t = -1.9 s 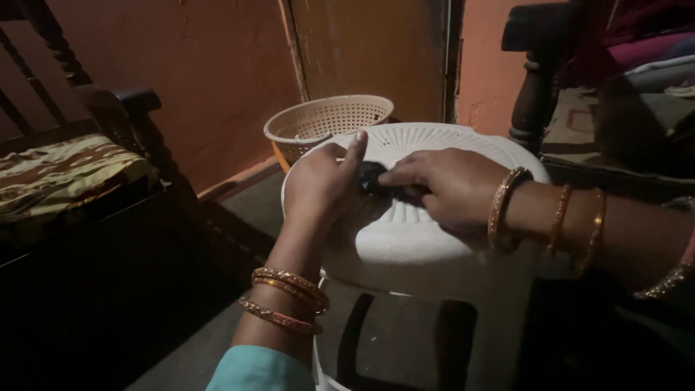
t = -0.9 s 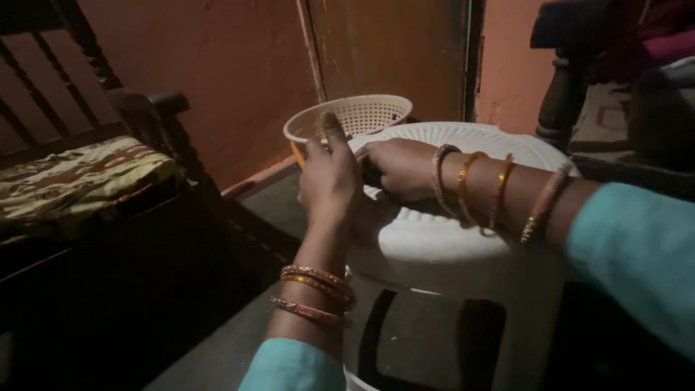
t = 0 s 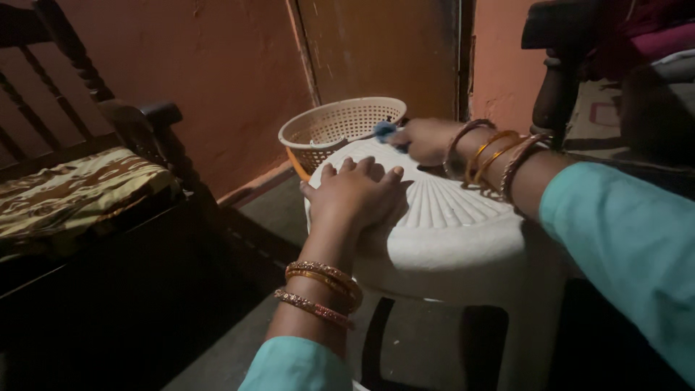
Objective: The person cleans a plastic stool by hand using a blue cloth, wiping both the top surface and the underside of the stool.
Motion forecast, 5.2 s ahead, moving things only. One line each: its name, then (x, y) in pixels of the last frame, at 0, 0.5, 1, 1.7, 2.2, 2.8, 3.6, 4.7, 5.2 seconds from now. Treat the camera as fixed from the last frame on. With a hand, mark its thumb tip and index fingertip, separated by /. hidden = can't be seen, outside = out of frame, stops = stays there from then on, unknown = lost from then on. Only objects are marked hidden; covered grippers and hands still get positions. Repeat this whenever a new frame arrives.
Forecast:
blue cloth: (388, 134) (402, 154) (452, 137) (485, 125) (497, 142) (495, 152) (470, 147) (490, 119) (468, 158)
left hand: (395, 171)/(371, 166) (397, 180)/(389, 166) (419, 181)/(407, 179) (481, 144)/(462, 117) (486, 156)/(471, 116) (487, 151)/(469, 126) (470, 108)/(457, 113) (470, 103)/(459, 112) (463, 97)/(458, 115)
right hand: (413, 149)/(390, 145) (439, 163)/(402, 163) (489, 149)/(454, 146) (506, 137)/(483, 126) (534, 159)/(510, 147) (516, 172)/(495, 155) (489, 157)/(477, 154) (513, 136)/(496, 134) (488, 171)/(465, 161)

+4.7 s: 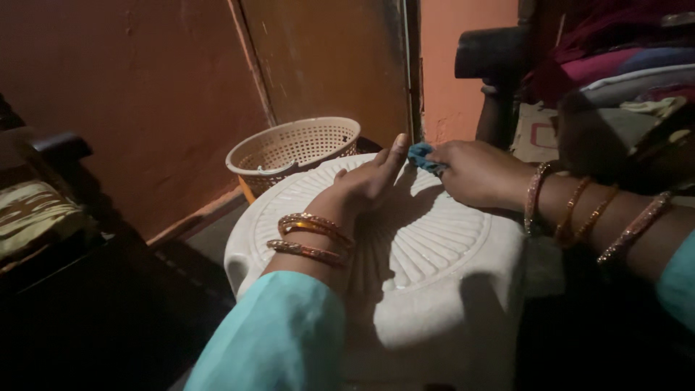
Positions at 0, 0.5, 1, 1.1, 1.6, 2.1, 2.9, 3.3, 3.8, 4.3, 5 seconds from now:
blue cloth: (425, 157) (404, 201) (372, 221) (370, 221) (366, 174) (344, 161) (402, 163) (391, 187) (404, 164) (409, 193) (412, 198)
left hand: (403, 142)/(398, 147) (396, 137)/(397, 150) (340, 125)/(338, 142) (343, 131)/(340, 137) (308, 127)/(294, 156) (274, 122)/(303, 157) (347, 140)/(326, 155) (380, 174)/(352, 166) (399, 204)/(375, 186) (406, 221)/(394, 195) (398, 219)/(396, 200)
right hand: (446, 175)/(432, 171) (423, 214)/(402, 203) (391, 227)/(358, 209) (388, 227)/(354, 215) (387, 190)/(368, 183) (364, 176)/(344, 169) (415, 187)/(419, 189) (405, 212)/(404, 200) (410, 183)/(414, 188) (420, 218)/(420, 210) (421, 221)/(413, 198)

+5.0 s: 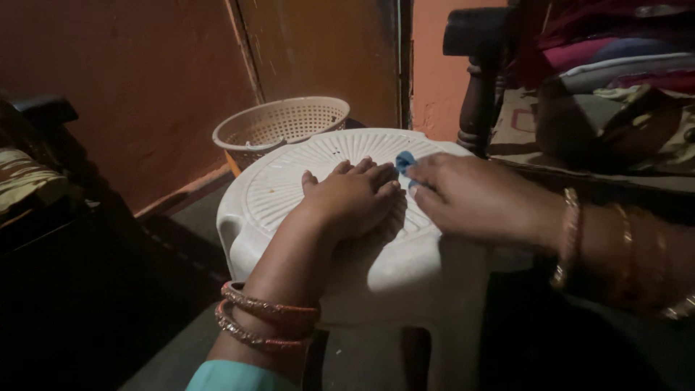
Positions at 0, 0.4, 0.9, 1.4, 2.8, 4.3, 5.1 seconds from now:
blue cloth: (406, 165) (436, 134) (398, 170) (394, 177) (378, 180) (325, 263) (363, 246)
white plastic stool: (358, 252) (358, 252) (358, 252) (358, 252) (352, 260) (337, 269) (331, 268)
left hand: (392, 186)/(389, 169) (393, 186)/(391, 175) (387, 163)/(388, 178) (388, 147)/(385, 178) (374, 203)/(364, 212) (298, 283)/(307, 232) (281, 261)/(282, 218)
right hand: (414, 186)/(407, 166) (441, 155)/(445, 153) (416, 204)/(410, 191) (409, 202)/(399, 189) (397, 206)/(385, 192) (364, 296)/(347, 271) (343, 304)/(331, 298)

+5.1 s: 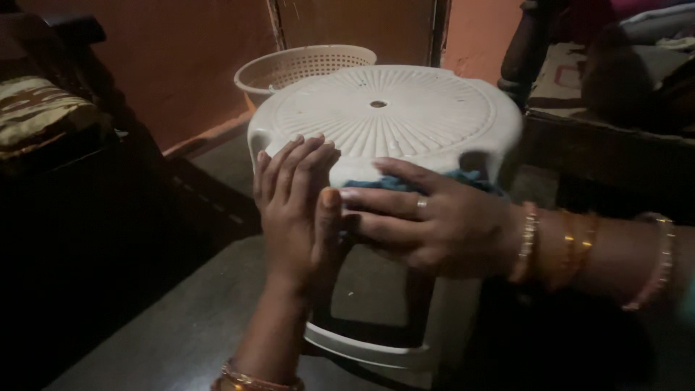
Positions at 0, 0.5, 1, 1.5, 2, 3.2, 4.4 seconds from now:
blue cloth: (407, 185) (389, 195) (413, 180) (408, 181) (400, 171) (394, 103) (499, 145)
white plastic stool: (380, 201) (386, 196) (369, 199) (366, 203) (366, 200) (373, 196) (373, 190)
left hand: (329, 188)/(328, 146) (316, 203)/(332, 143) (342, 227)/(338, 151) (326, 190)/(329, 156) (333, 194)/(330, 154) (346, 187)/(341, 147) (482, 178)/(443, 132)
right hand: (382, 243)/(370, 235) (406, 231)/(387, 223) (436, 222)/(423, 217) (365, 255)/(333, 249) (369, 243)/(345, 238) (411, 113)/(392, 112) (475, 192)/(496, 150)

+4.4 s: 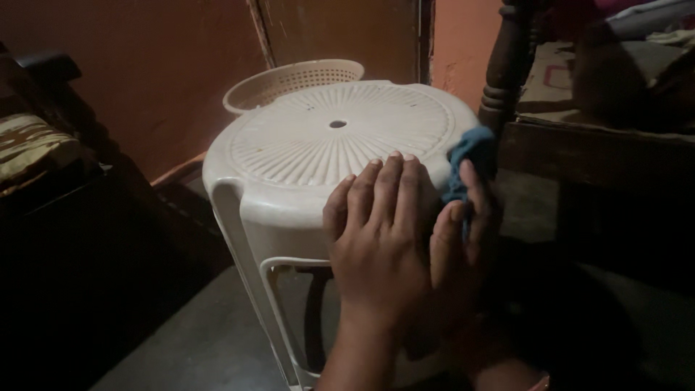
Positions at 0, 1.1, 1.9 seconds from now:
white plastic stool: (342, 223) (350, 227) (326, 231)
left hand: (448, 208)/(405, 160) (454, 226)/(421, 170) (410, 275)/(404, 228)
right hand: (446, 219)/(465, 173) (401, 230)/(410, 184) (464, 261)/(441, 247)

